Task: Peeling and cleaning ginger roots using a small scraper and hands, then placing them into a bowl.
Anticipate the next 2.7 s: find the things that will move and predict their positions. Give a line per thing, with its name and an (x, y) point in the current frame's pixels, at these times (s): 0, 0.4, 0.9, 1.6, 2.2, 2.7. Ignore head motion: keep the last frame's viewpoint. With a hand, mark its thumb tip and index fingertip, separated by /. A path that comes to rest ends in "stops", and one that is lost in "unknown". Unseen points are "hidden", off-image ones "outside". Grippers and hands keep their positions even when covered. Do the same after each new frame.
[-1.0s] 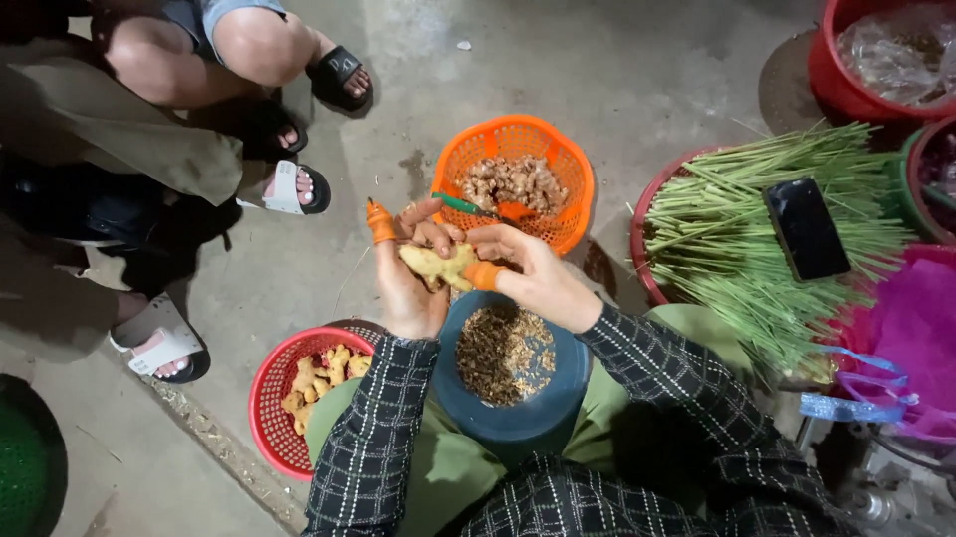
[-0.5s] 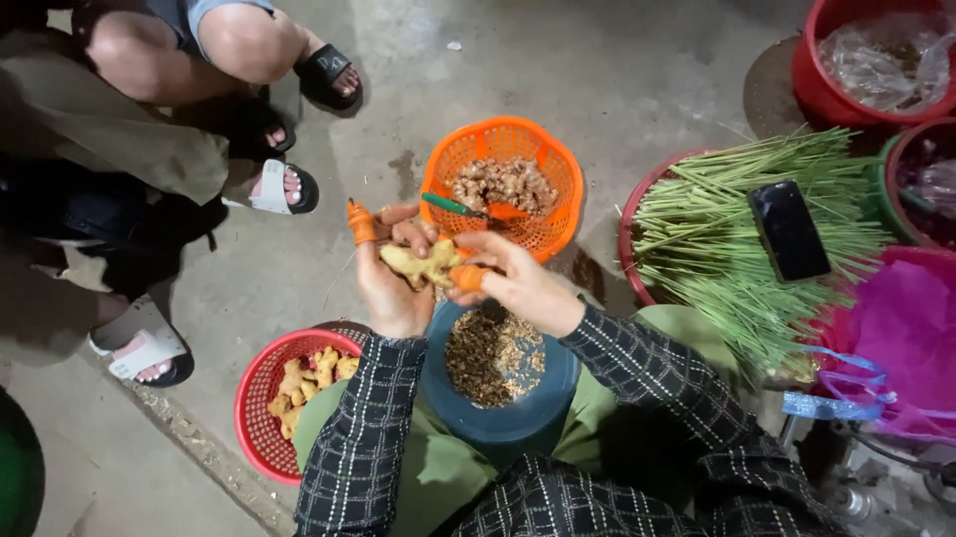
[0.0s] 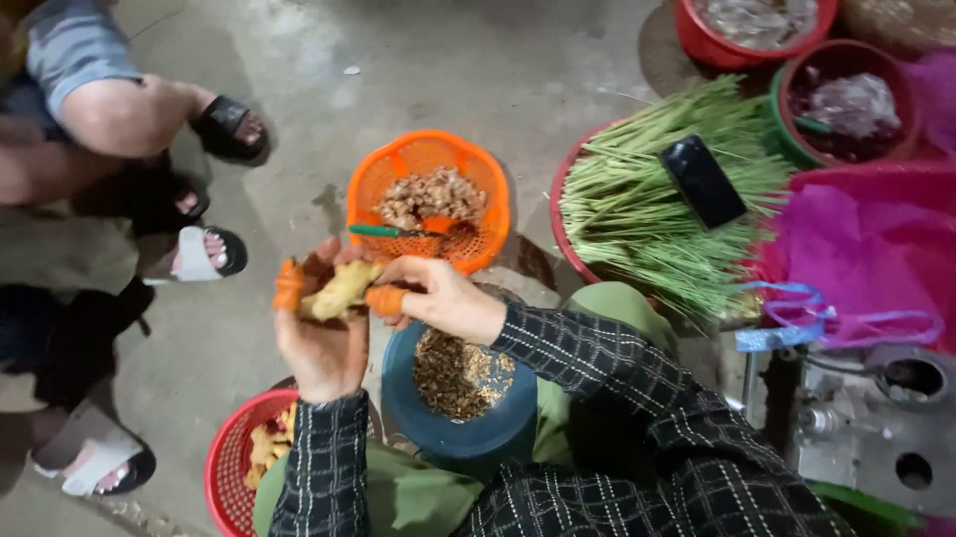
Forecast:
peeled yellow ginger root: (342, 288) (348, 288) (356, 276) (357, 276) (359, 276) (318, 283)
left hand: (282, 278)/(323, 248) (297, 273)/(340, 242) (315, 255)/(346, 252) (317, 260)/(353, 258) (315, 258)/(354, 256) (271, 271)/(309, 263)
right hand: (378, 296)/(373, 280) (384, 298)/(373, 283) (398, 286)/(380, 262) (420, 289)/(382, 270) (394, 286)/(381, 264) (541, 177)/(536, 154)

